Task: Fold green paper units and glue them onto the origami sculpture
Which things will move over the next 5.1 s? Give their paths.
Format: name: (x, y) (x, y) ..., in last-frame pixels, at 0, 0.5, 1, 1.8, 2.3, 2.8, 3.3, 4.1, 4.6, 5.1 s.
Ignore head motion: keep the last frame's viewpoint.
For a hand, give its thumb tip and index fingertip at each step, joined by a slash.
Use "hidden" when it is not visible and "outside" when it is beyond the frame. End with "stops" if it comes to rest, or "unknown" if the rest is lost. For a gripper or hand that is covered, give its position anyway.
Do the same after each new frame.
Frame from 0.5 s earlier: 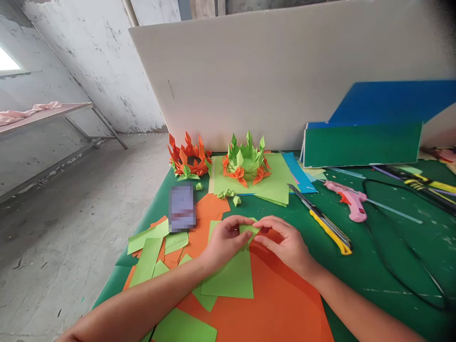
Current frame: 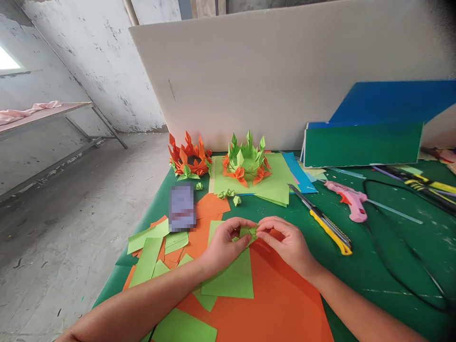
small folded green paper unit: (249, 234) (251, 238) (251, 237) (252, 225) (253, 229) (252, 229) (251, 232) (252, 228) (253, 228) (255, 237)
left hand: (253, 236)/(256, 228) (257, 235)/(258, 232) (258, 234)/(254, 232) (254, 227)/(242, 214) (254, 227)/(248, 226) (254, 228)/(251, 222) (253, 226)/(252, 234) (251, 233)/(254, 220) (255, 242)/(257, 221) (258, 239)/(264, 227)
right hand: (260, 232)/(260, 235) (260, 231)/(263, 236) (259, 231)/(262, 233) (263, 225)/(259, 227) (260, 232)/(256, 234) (259, 237)/(252, 234) (257, 239)/(251, 236) (258, 237)/(252, 231) (259, 233)/(256, 235) (259, 231)/(260, 238)

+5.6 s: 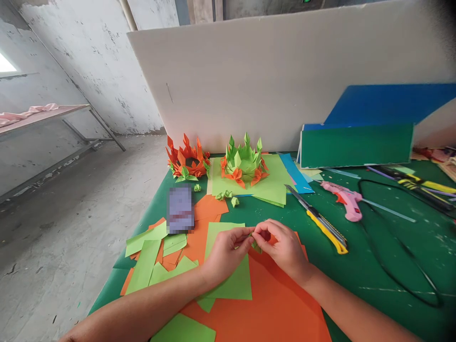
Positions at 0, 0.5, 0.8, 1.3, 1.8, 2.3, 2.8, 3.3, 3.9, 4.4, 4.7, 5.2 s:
small folded green paper unit: (254, 241) (255, 241) (254, 237) (254, 237) (256, 239) (248, 232) (247, 229) (249, 231) (251, 235) (251, 231) stops
left hand: (259, 238)/(263, 231) (257, 234)/(261, 230) (256, 232)/(259, 228) (254, 231)/(257, 228) (260, 237)/(252, 236) (256, 231)/(246, 226) (252, 227)/(247, 229) (253, 227)/(253, 230) (254, 232)/(254, 236) (258, 235)/(255, 233) (255, 231)/(252, 229) (254, 232)/(248, 227)
right hand: (256, 233)/(258, 239) (256, 231)/(258, 237) (256, 232)/(257, 235) (256, 229)/(258, 231) (256, 231)/(256, 229) (256, 239)/(254, 239) (255, 240)/(248, 238) (256, 236)/(255, 240) (258, 237)/(258, 243) (258, 233)/(258, 229) (254, 232)/(258, 233) (254, 232)/(253, 236)

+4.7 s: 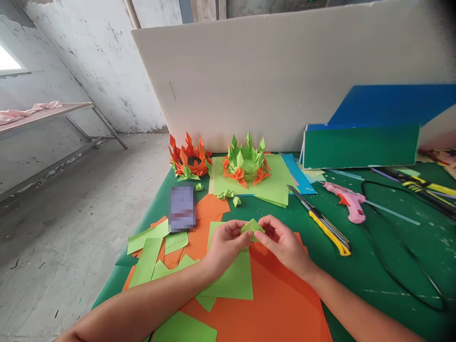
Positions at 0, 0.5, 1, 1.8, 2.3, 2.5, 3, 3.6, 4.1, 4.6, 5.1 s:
left hand: (258, 231)/(254, 229) (257, 232)/(250, 227) (252, 227)/(243, 220) (253, 225)/(255, 230) (251, 225)/(250, 228) (254, 226)/(254, 225) (258, 232)/(259, 229) (256, 229)/(253, 231) (261, 234)/(256, 233) (256, 228)/(249, 225) (253, 224)/(253, 222)
right hand: (256, 232)/(260, 233) (257, 231)/(255, 236) (259, 238)/(258, 235) (257, 237)/(256, 234) (258, 233)/(254, 229) (261, 230)/(262, 234) (261, 230)/(266, 236) (259, 231)/(266, 232) (257, 235)/(261, 232) (257, 231)/(259, 229) (260, 237)/(249, 241)

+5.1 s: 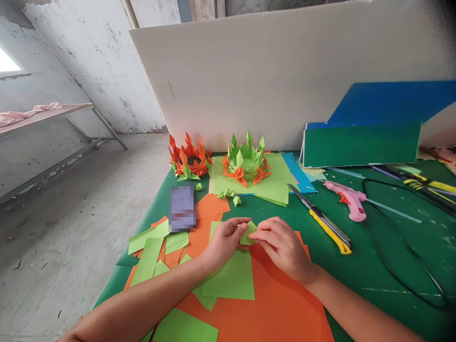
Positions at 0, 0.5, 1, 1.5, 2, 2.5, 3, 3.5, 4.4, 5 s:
small folded green paper unit: (249, 233) (250, 235) (255, 233) (256, 234) (258, 236) (251, 229) (251, 229) (254, 233) stops
left hand: (253, 223)/(253, 221) (256, 228)/(256, 225) (266, 247)/(258, 223) (267, 245)/(266, 232) (265, 243)/(266, 235) (254, 227)/(250, 230) (255, 229)/(252, 231) (261, 234)/(259, 232) (259, 232)/(248, 225) (253, 230)/(244, 226)
right hand: (260, 236)/(249, 240) (254, 238)/(253, 242) (257, 234)/(259, 239) (257, 234)/(260, 240) (255, 234)/(256, 229) (262, 234)/(256, 237) (260, 235)/(256, 238) (260, 234)/(262, 239) stops

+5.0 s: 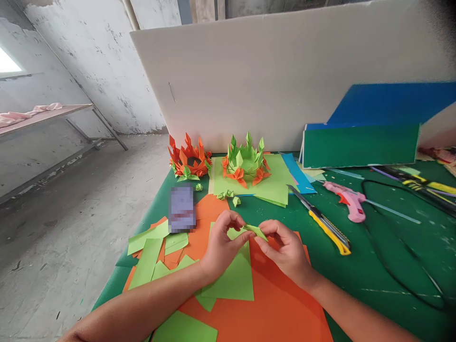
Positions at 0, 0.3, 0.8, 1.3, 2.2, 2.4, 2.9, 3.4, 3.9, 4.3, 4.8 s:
left hand: (252, 230)/(243, 227) (252, 230)/(242, 225) (246, 229)/(241, 231) (259, 235)/(253, 230) (252, 231)/(250, 230) (252, 233)/(251, 233) (256, 233)/(253, 227) (253, 236)/(244, 230) (255, 235)/(251, 231) (250, 227)/(257, 228) (252, 228)/(252, 224)
right hand: (258, 239)/(263, 239) (257, 241)/(261, 238) (255, 242)/(254, 234) (254, 241)/(260, 236) (259, 233)/(256, 233) (259, 231)/(258, 230) (259, 230)/(264, 236) (257, 233)/(257, 233) (264, 223)/(265, 230) (260, 227)/(261, 218) (256, 236)/(250, 230)

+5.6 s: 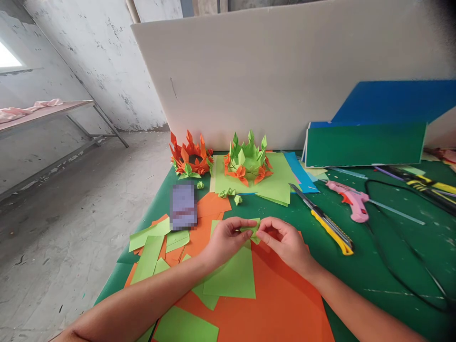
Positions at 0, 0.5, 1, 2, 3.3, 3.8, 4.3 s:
left hand: (257, 231)/(257, 226) (257, 234)/(260, 227) (256, 235)/(259, 230) (258, 231)/(247, 215) (262, 235)/(253, 228) (260, 233)/(252, 227) (258, 239)/(252, 224)
right hand: (259, 230)/(261, 236) (258, 231)/(262, 237) (258, 231)/(267, 231) (259, 233)/(259, 219) (262, 234)/(258, 236) (262, 231)/(256, 232) (259, 235)/(254, 232)

